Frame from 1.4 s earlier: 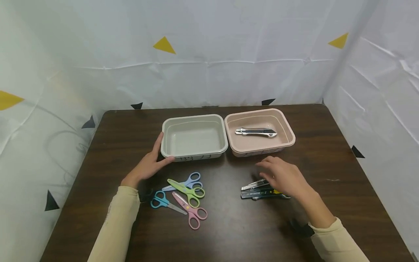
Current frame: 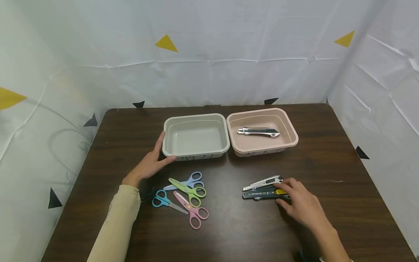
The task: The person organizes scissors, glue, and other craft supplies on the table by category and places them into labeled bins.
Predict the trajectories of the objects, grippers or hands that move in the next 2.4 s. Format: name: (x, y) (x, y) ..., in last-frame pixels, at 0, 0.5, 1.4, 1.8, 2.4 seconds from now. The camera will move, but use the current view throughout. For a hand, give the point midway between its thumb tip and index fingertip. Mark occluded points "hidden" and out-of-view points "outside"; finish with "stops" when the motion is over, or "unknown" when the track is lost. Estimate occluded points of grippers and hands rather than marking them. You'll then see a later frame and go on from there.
black utility knife with yellow slider: (266, 194) (265, 193) (267, 202) (269, 188) (274, 153)
right hand: (274, 190) (272, 192) (274, 199) (274, 186) (278, 153)

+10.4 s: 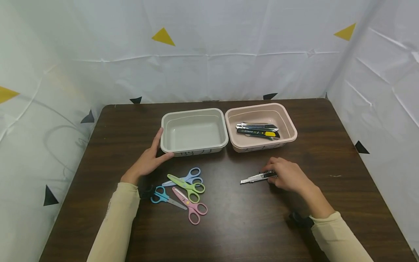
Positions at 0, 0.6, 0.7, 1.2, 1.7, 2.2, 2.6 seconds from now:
slim silver utility knife: (260, 176) (260, 177) (260, 177) (261, 179) (264, 169) (275, 142) (270, 127)
right hand: (264, 174) (265, 174) (264, 174) (265, 175) (267, 168) (277, 144) (274, 129)

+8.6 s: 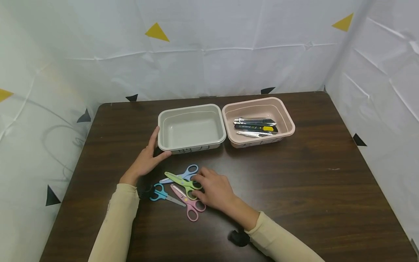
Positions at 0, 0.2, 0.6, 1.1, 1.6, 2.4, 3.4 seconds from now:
green scissors: (185, 183) (184, 184) (185, 184) (185, 184) (186, 187) (195, 172) (197, 131)
right hand: (195, 183) (194, 183) (194, 182) (195, 183) (197, 188) (203, 174) (205, 134)

